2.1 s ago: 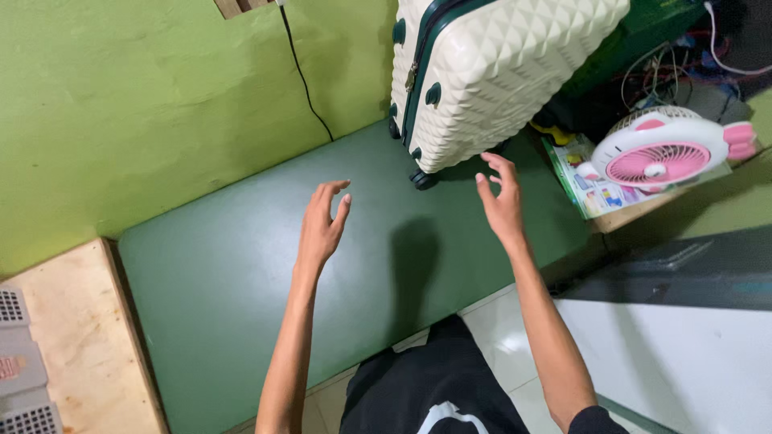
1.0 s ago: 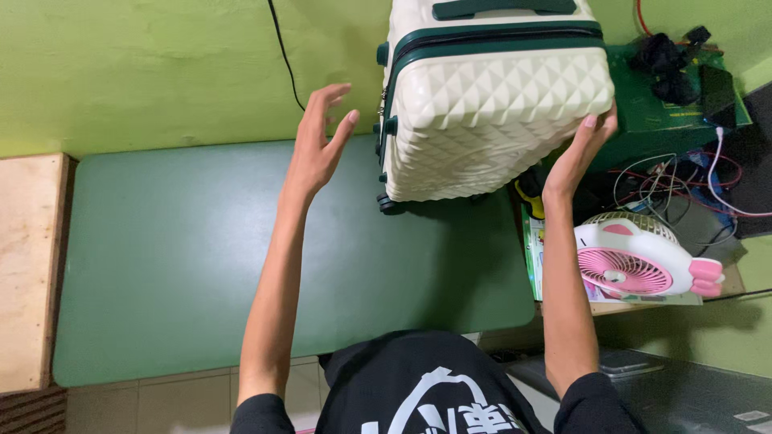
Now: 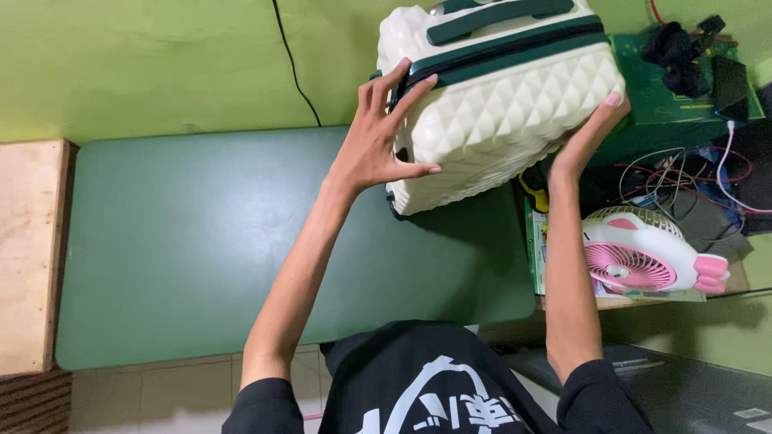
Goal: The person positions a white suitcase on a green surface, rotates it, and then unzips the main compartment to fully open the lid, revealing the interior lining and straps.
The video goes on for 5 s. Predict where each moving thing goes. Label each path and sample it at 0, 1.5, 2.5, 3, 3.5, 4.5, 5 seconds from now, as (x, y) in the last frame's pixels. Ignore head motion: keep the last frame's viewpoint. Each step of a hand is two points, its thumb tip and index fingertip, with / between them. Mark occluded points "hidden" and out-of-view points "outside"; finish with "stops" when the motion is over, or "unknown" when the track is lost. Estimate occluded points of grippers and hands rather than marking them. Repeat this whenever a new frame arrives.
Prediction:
white quilted hard-shell suitcase with green trim: (489, 102) (448, 115) (347, 115) (330, 104) (315, 103) (339, 133) (338, 145)
left hand: (441, 170)/(431, 83) (412, 173)/(376, 104) (276, 199)/(227, 139) (257, 203)/(211, 148) (258, 198)/(221, 148) (213, 144)/(211, 120) (214, 161)/(216, 141)
right hand: (615, 104)/(618, 85) (570, 68)/(552, 57) (429, 10)/(427, 13) outside/(389, 9) unknown

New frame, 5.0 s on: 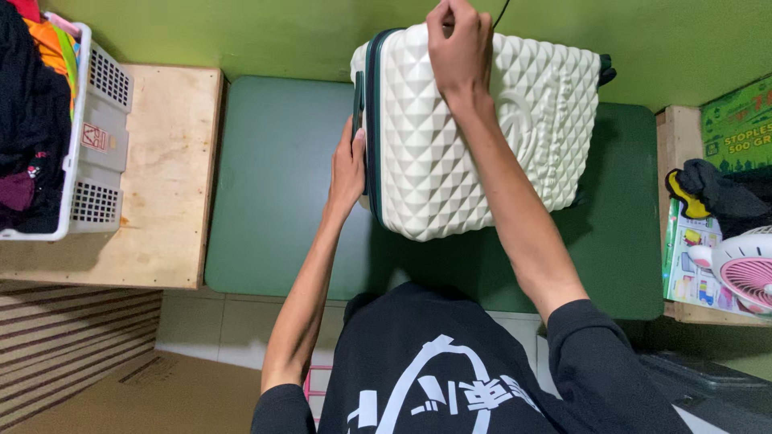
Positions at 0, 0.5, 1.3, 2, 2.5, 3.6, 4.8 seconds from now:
white quilted hard-shell suitcase with green trim: (479, 133) (455, 134) (424, 161) (445, 159) (464, 160) (490, 168) (476, 153)
left hand: (357, 132)/(358, 111) (341, 147)/(340, 131) (317, 169)/(318, 163) (340, 152)/(342, 152) (378, 155)/(393, 130) (428, 184)/(433, 154) (407, 236)/(443, 183)
right hand: (440, 0)/(442, 23) (386, 23)/(390, 36) (438, 103)/(434, 84) (480, 116)/(478, 96) (501, 123)/(502, 102) (511, 168)/(518, 150) (446, 255)/(457, 250)

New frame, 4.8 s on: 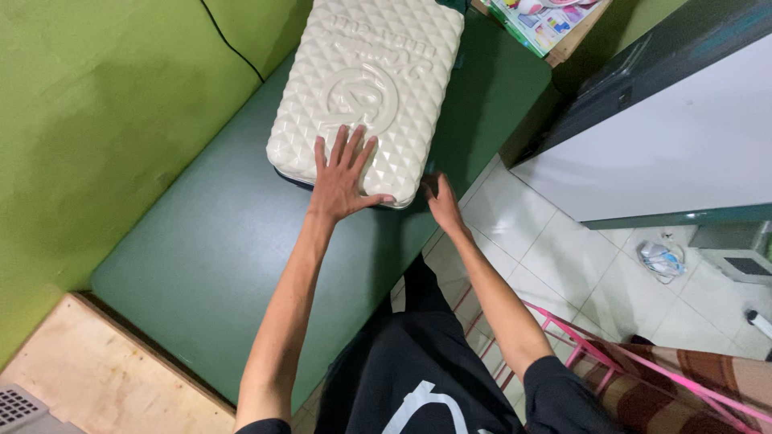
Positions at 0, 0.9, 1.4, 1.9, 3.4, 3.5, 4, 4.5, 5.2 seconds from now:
right hand: (427, 186)/(430, 174) (430, 194)/(430, 182) (429, 202)/(428, 191) (426, 204)/(426, 197) (416, 214)/(415, 207) (414, 215)/(413, 207) (410, 218)/(408, 212) (409, 217)/(409, 210) (403, 218)/(403, 211)

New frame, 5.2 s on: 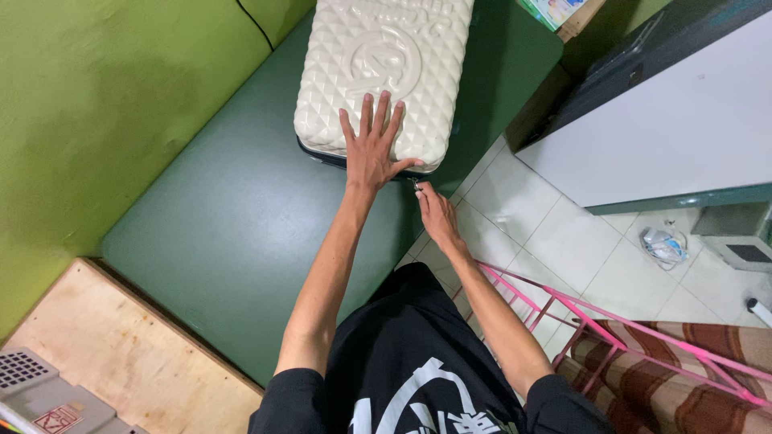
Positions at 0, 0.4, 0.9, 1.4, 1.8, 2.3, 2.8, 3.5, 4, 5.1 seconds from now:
left hand: (424, 164)/(399, 100) (418, 160)/(385, 102) (417, 182)/(405, 174) (413, 183)/(412, 173) (409, 184)/(410, 178) (408, 184)/(408, 181) (411, 178)/(411, 183) (406, 179)/(404, 184) (406, 178)/(402, 185) (403, 177)/(396, 185)
right hand: (422, 192)/(422, 186) (420, 195)/(422, 191) (414, 196)/(416, 193) (428, 186)/(426, 181) (427, 171)/(425, 173) (425, 172)/(425, 174) (421, 171)/(420, 174) (426, 172)/(425, 175) (430, 171)/(429, 176) (439, 170)/(439, 175)

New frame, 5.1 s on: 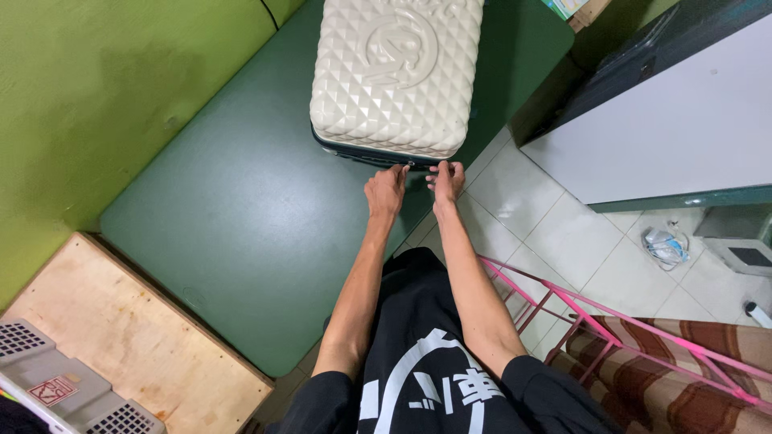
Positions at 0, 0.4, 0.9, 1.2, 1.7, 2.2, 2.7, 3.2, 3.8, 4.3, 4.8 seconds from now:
left hand: (406, 167)/(399, 175) (405, 166)/(398, 177) (403, 167)/(396, 177) (401, 166)/(393, 177) (396, 168)/(391, 171) (394, 167)/(390, 173) (393, 168)/(390, 172) (393, 173)/(383, 169) (394, 176)/(381, 172) (395, 172)/(377, 171) (383, 170)/(377, 173)
right hand: (442, 161)/(442, 165) (445, 161)/(445, 165) (449, 160)/(449, 165) (451, 160)/(451, 165) (450, 161)/(450, 165) (451, 161)/(451, 165) (451, 161)/(452, 166) (414, 163)/(407, 171) (418, 173)/(408, 181) (405, 167)/(397, 174) (405, 168)/(397, 174)

